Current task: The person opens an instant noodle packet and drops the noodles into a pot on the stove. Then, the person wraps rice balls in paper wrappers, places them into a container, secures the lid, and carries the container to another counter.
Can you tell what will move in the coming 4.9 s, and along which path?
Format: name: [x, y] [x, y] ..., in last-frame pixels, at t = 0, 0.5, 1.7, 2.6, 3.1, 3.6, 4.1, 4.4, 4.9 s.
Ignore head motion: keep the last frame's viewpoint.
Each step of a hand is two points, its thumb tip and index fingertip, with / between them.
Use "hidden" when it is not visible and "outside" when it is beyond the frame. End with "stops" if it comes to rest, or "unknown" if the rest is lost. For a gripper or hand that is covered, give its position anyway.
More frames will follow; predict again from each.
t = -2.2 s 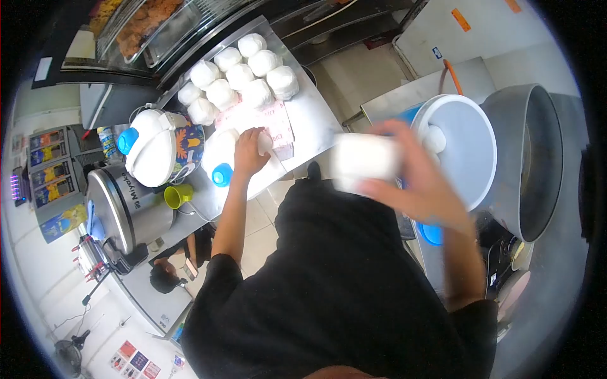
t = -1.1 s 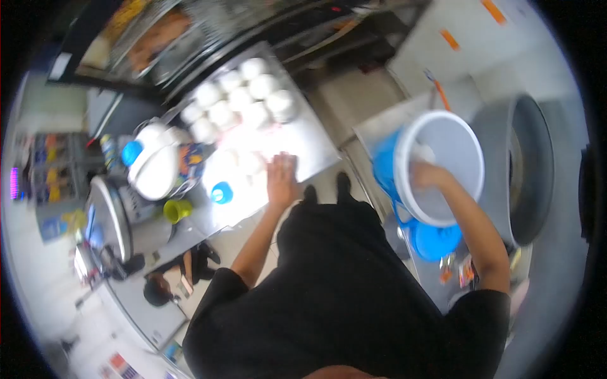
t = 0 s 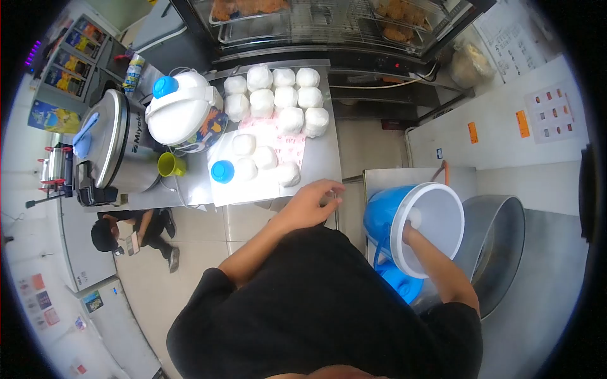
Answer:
paper-wrapped rice ball: hidden hidden [441, 224] [265, 179] stops
paper-wrapped rice ball: hidden hidden hidden hidden hidden [332, 194] [308, 174] [314, 174] [314, 174]
left hand: [339, 202]/[343, 190] [351, 214]/[353, 202] [372, 224]/[381, 194] [268, 191]/[270, 170] [268, 184]/[266, 170] [269, 182]/[270, 160] [259, 193]/[261, 168] [225, 225]/[235, 241] [251, 251]/[251, 246]
right hand: [384, 225]/[385, 221] [378, 224]/[380, 217] [440, 234]/[439, 206] [412, 227]/[413, 206] [414, 230]/[421, 206] [323, 210]/[333, 170] [304, 187]/[314, 160] [320, 221]/[325, 200] [396, 243]/[404, 225]

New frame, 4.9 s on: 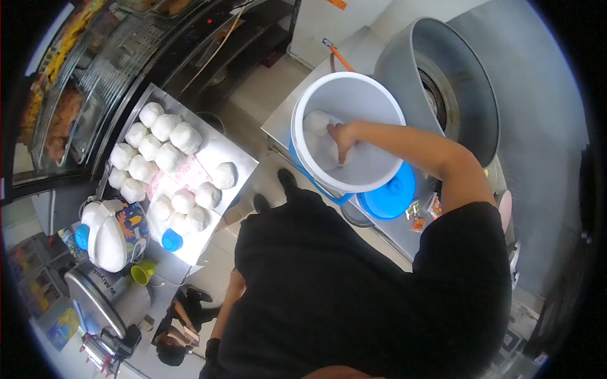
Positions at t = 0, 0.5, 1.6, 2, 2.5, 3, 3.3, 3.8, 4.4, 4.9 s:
paper-wrapped rice ball: [338, 150] [348, 147] [167, 206] [164, 208] stops
paper-wrapped rice ball: hidden hidden hidden [341, 118] [197, 193] [208, 197] stops
left hand: [249, 269]/[247, 265] [249, 188]/[243, 167] [169, 210]/[157, 205] [167, 213]/[149, 207] [174, 215]/[175, 207] [207, 199]/[193, 187] [210, 195]/[194, 182] [215, 196]/[188, 182] [215, 201]/[179, 188] [172, 186]/[146, 187]
right hand: [342, 163]/[337, 138] [348, 163]/[338, 139] [313, 118]/[326, 112] [323, 110]/[325, 110] [189, 210]/[191, 182] [222, 221]/[218, 214] [321, 137]/[322, 123] [310, 149]/[314, 131] [195, 190]/[195, 156] [189, 166]/[193, 138]

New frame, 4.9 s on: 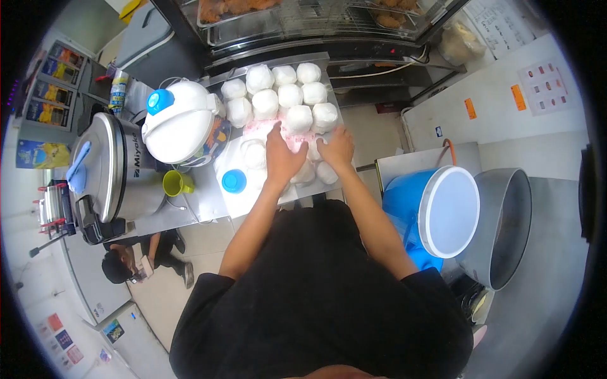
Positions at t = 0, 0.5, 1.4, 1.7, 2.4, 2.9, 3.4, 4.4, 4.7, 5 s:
paper-wrapped rice ball: [325, 116] [321, 113] [466, 194] [422, 196] [401, 195] hidden hidden hidden hidden hidden
paper-wrapped rice ball: [299, 117] [298, 113] [294, 115] [294, 119] [323, 108] [460, 193] [420, 194] hidden hidden hidden
left hand: [305, 144]/[279, 123] [316, 115]/[288, 104] [309, 112]/[283, 105] [306, 113]/[281, 106] [347, 103]/[323, 92] [468, 209]/[477, 176] [417, 176]/[415, 157] [387, 155]/[385, 144] [307, 121]/[281, 116] [314, 117]/[281, 114]
right hand: [317, 141]/[336, 125] [315, 124]/[324, 104] [466, 192]/[466, 176] [418, 192]/[428, 192] [411, 191]/[406, 189] [476, 188]/[466, 181] [426, 185]/[425, 191] [438, 197]/[433, 200] [419, 168]/[421, 161] [330, 137]/[341, 123]

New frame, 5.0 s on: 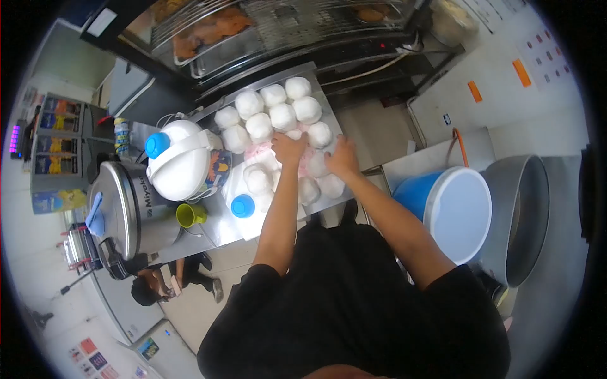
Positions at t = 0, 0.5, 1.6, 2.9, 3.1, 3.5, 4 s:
paper-wrapped rice ball: [283, 117] [281, 115] [447, 219] hidden hidden hidden [436, 203]
paper-wrapped rice ball: [294, 136] [286, 143] [331, 181] [488, 214] [485, 223] [439, 224] [443, 218]
left hand: [309, 134]/[276, 136] [298, 144]/[284, 150] [323, 172]/[332, 162] [467, 225]/[475, 183] [464, 234]/[480, 193] [447, 207]/[462, 194] [443, 204]/[456, 195]
right hand: [328, 152]/[337, 136] [286, 122]/[270, 107] [442, 232]/[442, 211] [481, 205]/[463, 200] [465, 226]/[455, 207] [433, 230]/[425, 215] [424, 229]/[429, 210]

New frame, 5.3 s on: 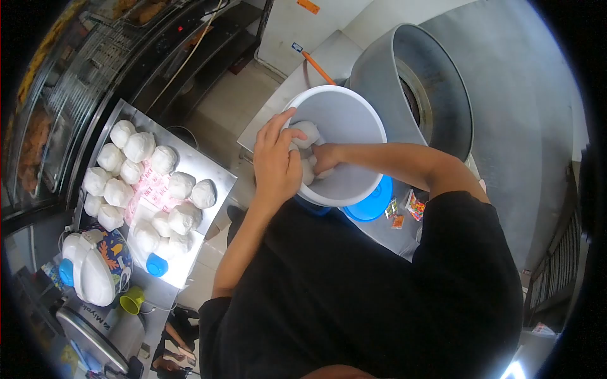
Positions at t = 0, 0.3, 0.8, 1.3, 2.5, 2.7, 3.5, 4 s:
paper-wrapped rice ball: [118, 192] [118, 192] [118, 192] [118, 192] [118, 192] [118, 192] [118, 194] [205, 185]
left hand: [291, 151]/[300, 139] [290, 151]/[300, 138] [291, 154]/[304, 140] [292, 156]/[305, 140] [138, 209]/[140, 203] [121, 215]/[117, 226] [111, 187]/[121, 203] [220, 187]/[183, 165]
right hand: [315, 178]/[316, 150] [321, 181]/[320, 159] [317, 146]/[316, 145] [299, 132]/[301, 131] [306, 97]/[300, 99] [294, 102]/[282, 98] [271, 150]/[260, 137] [225, 230]/[179, 184]

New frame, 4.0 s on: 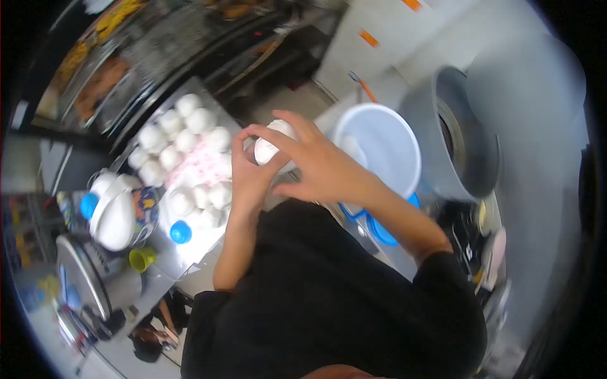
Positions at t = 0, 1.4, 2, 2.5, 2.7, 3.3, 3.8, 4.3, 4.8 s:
paper-wrapped rice ball: [274, 145] [366, 152] [364, 158] [362, 157] [364, 157] [364, 157] [364, 157] [364, 157] hidden
paper-wrapped rice ball: [200, 120] [200, 120] [200, 120] [200, 120] [200, 120] [200, 120] [197, 121] [282, 120] [349, 160]
left hand: [287, 149]/[258, 128] [344, 161]/[352, 149] [343, 163]/[352, 151] [344, 163]/[352, 151] [342, 164]/[351, 151] [167, 178]/[162, 181] [158, 173]/[143, 163] [160, 174]/[150, 156] [171, 174]/[163, 153]
right hand: [281, 183]/[262, 130] [361, 159]/[369, 150] [362, 157]/[358, 151] [359, 158]/[357, 153] [368, 153]/[366, 150] [271, 123]/[258, 113] [190, 137]/[186, 108] [281, 121]/[257, 111] [346, 169]/[345, 149]

